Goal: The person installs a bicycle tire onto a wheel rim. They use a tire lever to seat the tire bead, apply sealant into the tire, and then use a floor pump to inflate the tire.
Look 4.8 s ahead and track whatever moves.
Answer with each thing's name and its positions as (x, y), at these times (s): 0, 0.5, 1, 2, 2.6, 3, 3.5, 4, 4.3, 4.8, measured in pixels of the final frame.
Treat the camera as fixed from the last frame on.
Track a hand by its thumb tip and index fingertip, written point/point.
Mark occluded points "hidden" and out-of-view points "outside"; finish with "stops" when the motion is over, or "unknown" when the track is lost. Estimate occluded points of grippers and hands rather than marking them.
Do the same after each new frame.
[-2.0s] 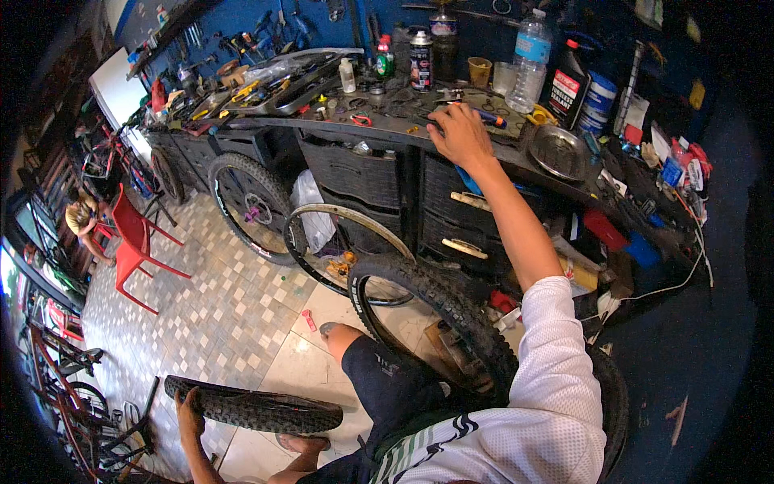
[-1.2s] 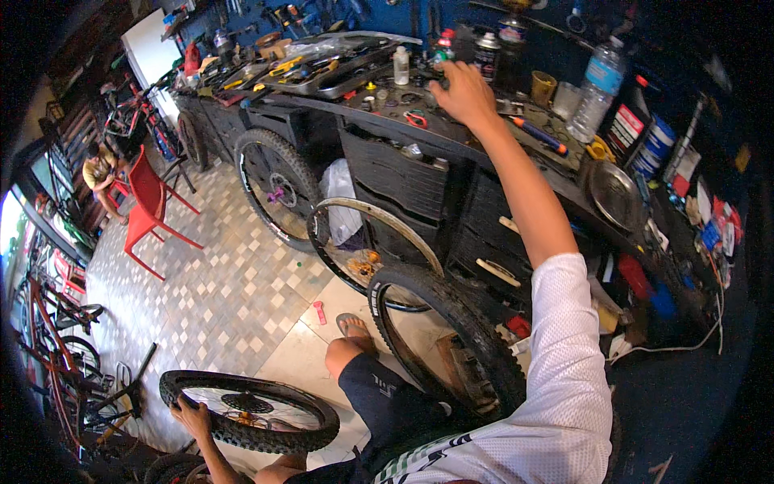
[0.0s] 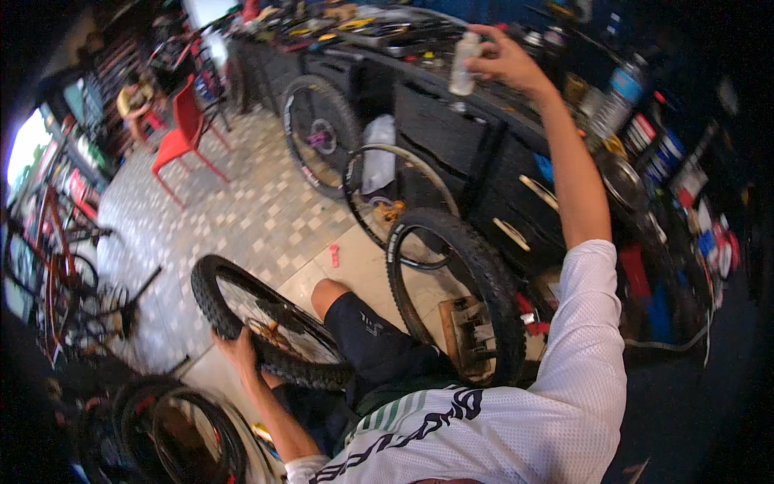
bicycle wheel with knobby tire and orange hub: (273, 327) (253, 363) stops
small translucent squeeze bottle: (464, 65) (422, 201) (298, 246) (297, 243) (271, 320) (266, 322) (258, 315) (259, 306) (214, 337) (211, 345)
black tubeless sealant bottle: (641, 137) (641, 137) (635, 128) (566, 86) (327, 325) (326, 323) (313, 284) (323, 276) (414, 100) (429, 124)
red screw cap: (650, 94) (650, 94) (650, 91) outside (457, 60) (365, 141) (282, 234) (319, 211) (485, 58) (470, 88)
left hand: (243, 331)/(211, 327) (382, 279)/(319, 216) (325, 256)/(315, 240) (284, 245)/(288, 221) (262, 316)/(271, 309) (260, 322)/(267, 312) (254, 305)/(260, 304) (257, 300)/(256, 299) (218, 336)/(218, 334) (218, 346)/(221, 343)
right hand: (458, 65)/(461, 33) (434, 228)/(419, 155) (634, 93)/(660, 89) (580, 61)/(602, 40) (269, 336)/(265, 302) (265, 316)/(288, 297) (268, 285)/(271, 233) (299, 287)/(309, 201) (414, 89)/(445, 57) (446, 94)/(449, 82)

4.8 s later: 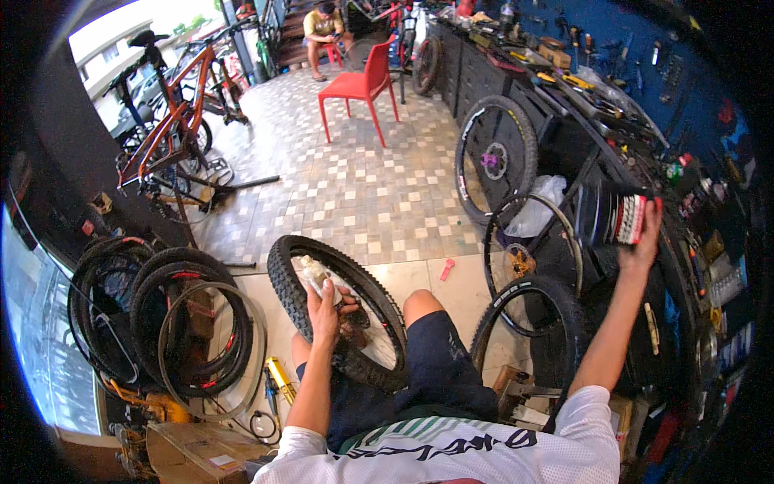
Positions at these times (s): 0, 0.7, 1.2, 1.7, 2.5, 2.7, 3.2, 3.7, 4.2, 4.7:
small translucent squeeze bottle: (316, 277) (332, 282) (323, 285) (348, 273) (385, 271) (377, 263) (364, 260) (364, 261) (398, 282) (425, 283)
black tubeless sealant bottle: (611, 218) (564, 249) (534, 273) (504, 266) (494, 239) (498, 237) (477, 278) (472, 296) (435, 310) (445, 306)
red screw cap: (654, 208) (602, 185) (567, 191) (535, 189) (534, 176) (533, 171) (483, 206) (473, 221) (422, 265) (433, 289)
left hand: (326, 283)/(327, 282) (343, 285)/(341, 282) (333, 289)/(334, 286) (359, 277)/(354, 270) (390, 278)/(385, 266) (388, 273)/(390, 268) (383, 275)/(379, 269) (388, 275)/(382, 266) (420, 331)/(412, 285) (455, 326)/(434, 286)
right hand: (643, 205)/(645, 195) (597, 205)/(603, 184) (574, 214)/(584, 191) (542, 210)/(552, 189) (511, 203)/(527, 176) (512, 201)/(529, 170) (487, 232)/(498, 196) (488, 241)/(496, 205) (429, 303)/(441, 244) (435, 300)/(463, 279)

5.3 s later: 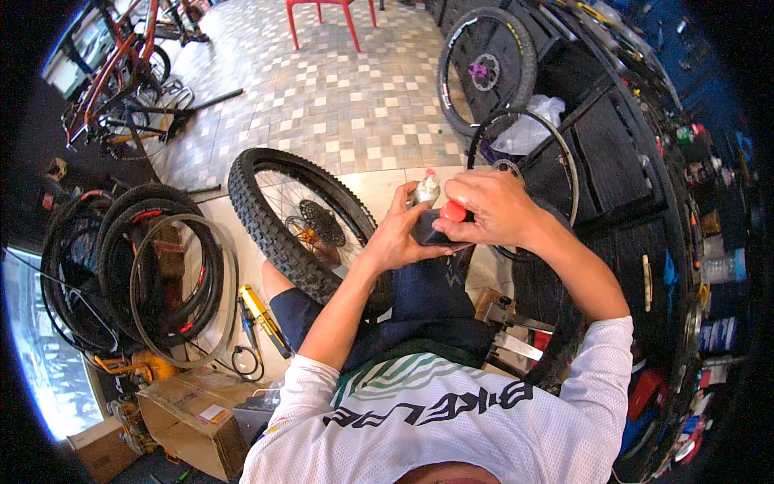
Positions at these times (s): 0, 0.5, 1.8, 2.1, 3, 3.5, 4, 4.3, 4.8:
black tubeless sealant bottle: (440, 230) (443, 221) (451, 219) (447, 222) (449, 224) (439, 224) (437, 226) (434, 220) (447, 216)
red screw cap: (455, 212) (479, 206) (664, 148) (674, 181) stops
right hand: (444, 227)/(459, 203) (461, 231)/(448, 187) (659, 155)/(672, 153) (486, 214)/(479, 185) (479, 215)/(481, 196) (472, 220)/(466, 205) (436, 269)/(432, 216) (438, 239)/(453, 188) (478, 234)/(500, 174)

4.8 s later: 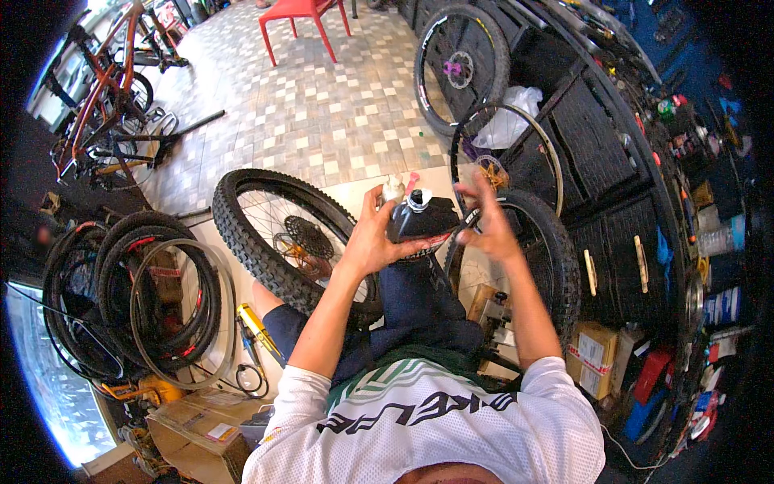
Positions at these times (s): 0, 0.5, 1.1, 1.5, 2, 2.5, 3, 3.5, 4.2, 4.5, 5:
small translucent squeeze bottle: (392, 194) (367, 196) (322, 174) (311, 171) (316, 169) stops
black tubeless sealant bottle: (423, 220) (425, 220) (412, 151) (386, 155) (391, 147) (391, 141) (387, 136) (386, 132) (379, 128) stops
left hand: (423, 247)/(403, 197) (390, 230)/(380, 199) (333, 182)/(315, 154) (322, 181)/(305, 154) (326, 179)/(308, 152) (326, 180)/(310, 152) (327, 179)/(310, 151) (327, 178)/(308, 151) stops
right hand: (455, 235)/(474, 172) (435, 220)/(437, 187) (406, 152)/(417, 118) (375, 157)/(386, 124) (375, 152)/(386, 114) (375, 151)/(385, 110) (372, 146)/(380, 109) (370, 143)/(377, 106) (366, 141)/(373, 103) stops

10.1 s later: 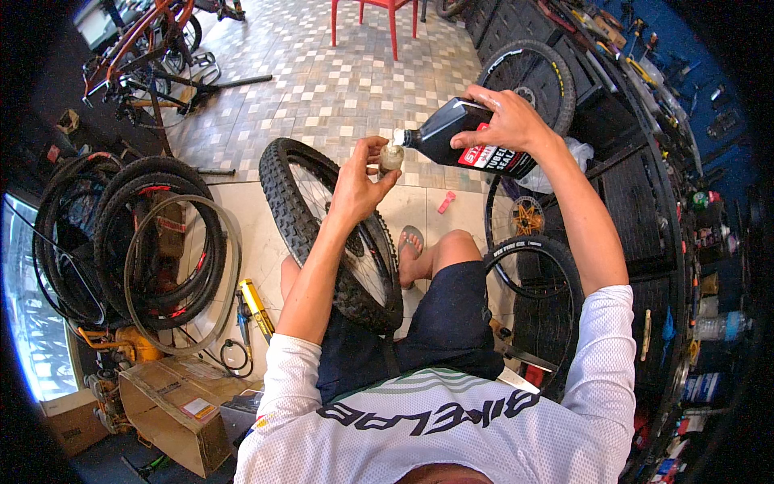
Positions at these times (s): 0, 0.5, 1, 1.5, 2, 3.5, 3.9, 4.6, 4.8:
small translucent squeeze bottle: (391, 156) (390, 157) (390, 156) (392, 156) (390, 156) (391, 157) (392, 154) (421, 175) (446, 181)
black tubeless sealant bottle: (472, 139) (471, 138) (471, 139) (471, 139) (470, 139) (472, 139) (471, 144) (665, 232) (713, 292)
left hand: (398, 173)/(384, 141) (397, 172)/(383, 142) (399, 172)/(383, 141) (399, 172)/(383, 141) (398, 173)/(383, 141) (400, 173)/(385, 141) (400, 171)/(384, 138) (423, 178)/(414, 143) (447, 186)/(440, 149)
right hand: (455, 145)/(471, 111) (455, 147)/(466, 106) (454, 146)/(467, 108) (455, 146)/(468, 109) (454, 145)/(467, 108) (455, 146)/(467, 111) (459, 147)/(468, 112) (681, 221)/(691, 227) (731, 287)/(730, 295)

